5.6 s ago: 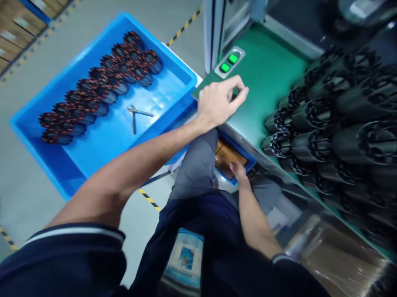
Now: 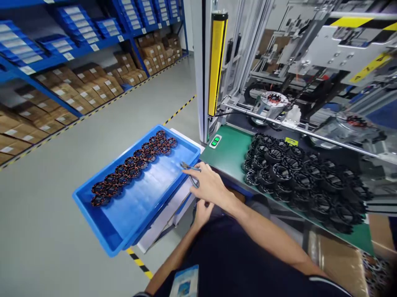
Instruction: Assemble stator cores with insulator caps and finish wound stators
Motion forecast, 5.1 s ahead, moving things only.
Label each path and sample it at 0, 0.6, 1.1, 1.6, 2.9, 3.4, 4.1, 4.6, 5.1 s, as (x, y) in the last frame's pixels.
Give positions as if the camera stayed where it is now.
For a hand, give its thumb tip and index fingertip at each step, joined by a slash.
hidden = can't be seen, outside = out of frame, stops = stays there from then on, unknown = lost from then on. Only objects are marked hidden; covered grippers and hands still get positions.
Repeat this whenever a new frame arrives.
blue-handled cutting pliers: (189, 170) (225, 162) (233, 164) (230, 151) stops
copper-wound stator: (274, 98) (274, 98) (274, 98) (274, 98) (266, 100) (234, 137) (232, 133) stops
copper-wound stator: (356, 121) (356, 121) (356, 121) (356, 121) hidden (273, 126) (241, 140) stops
steel stator core with black caps: hidden hidden hidden hidden hidden hidden hidden (327, 194) (344, 188)
left hand: (211, 197)/(207, 192) (219, 166)/(217, 160) (228, 163)/(227, 162) (257, 122)/(256, 116) (264, 109)/(250, 104) (235, 141)/(234, 135) (220, 157)/(218, 156) (244, 159)/(243, 151) (301, 187)/(296, 182)
right hand: (194, 186)/(188, 170) (217, 176)/(222, 163) (236, 228)/(233, 218) (363, 173)/(351, 155) unknown

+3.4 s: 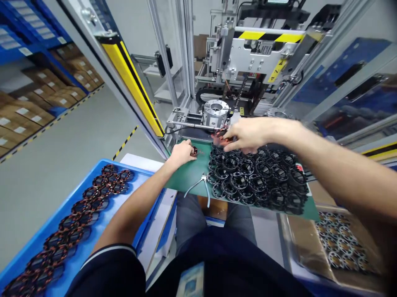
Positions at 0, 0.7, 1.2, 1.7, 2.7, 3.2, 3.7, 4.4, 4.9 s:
copper-wound stator: (221, 139) (200, 155) stops
steel stator core with black caps: hidden hidden hidden (249, 191) (264, 204) (260, 197) (243, 184) (235, 193) (227, 197)
steel stator core with black caps: hidden hidden (277, 196) (283, 195) (285, 197) (280, 188) (304, 100) (287, 109) (285, 109)
left hand: (196, 156)/(193, 150) (184, 178)/(182, 177) (205, 178)/(202, 169) (253, 204)/(248, 200) (276, 220)/(257, 211) (269, 199)/(252, 197) (246, 184)/(235, 185) (238, 191)/(229, 195) (230, 195)/(219, 189)
right hand: (225, 150)/(229, 144) (208, 161)/(204, 153) (266, 194)/(264, 186) (276, 207)/(280, 196) (294, 212)/(278, 187) (293, 194)/(273, 179) (289, 114)/(299, 97) (282, 112)/(283, 106) (278, 113)/(283, 106)

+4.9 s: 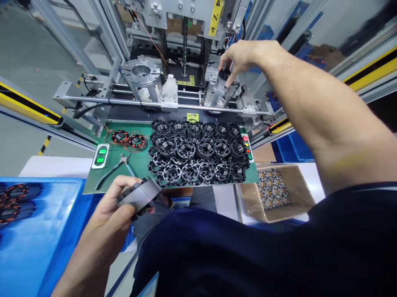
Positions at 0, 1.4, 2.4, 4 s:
steel stator core with black caps: (141, 199) (92, 226) (77, 211) (144, 62)
steel stator core with black caps: (225, 73) (198, 94) (198, 94) hidden
left hand: (139, 198)/(136, 189) (52, 237)/(123, 196) (50, 213)/(108, 166) (126, 163)/(132, 160)
right hand: (220, 78)/(225, 70) (91, 258)/(71, 235) (69, 254)/(58, 214) (145, 78)/(140, 58)

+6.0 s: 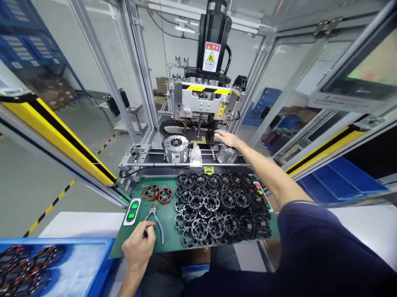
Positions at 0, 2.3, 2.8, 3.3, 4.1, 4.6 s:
left hand: (146, 224)/(154, 224) (296, 290)/(295, 294) (300, 275)/(301, 268) (308, 275)/(307, 268) outside outside

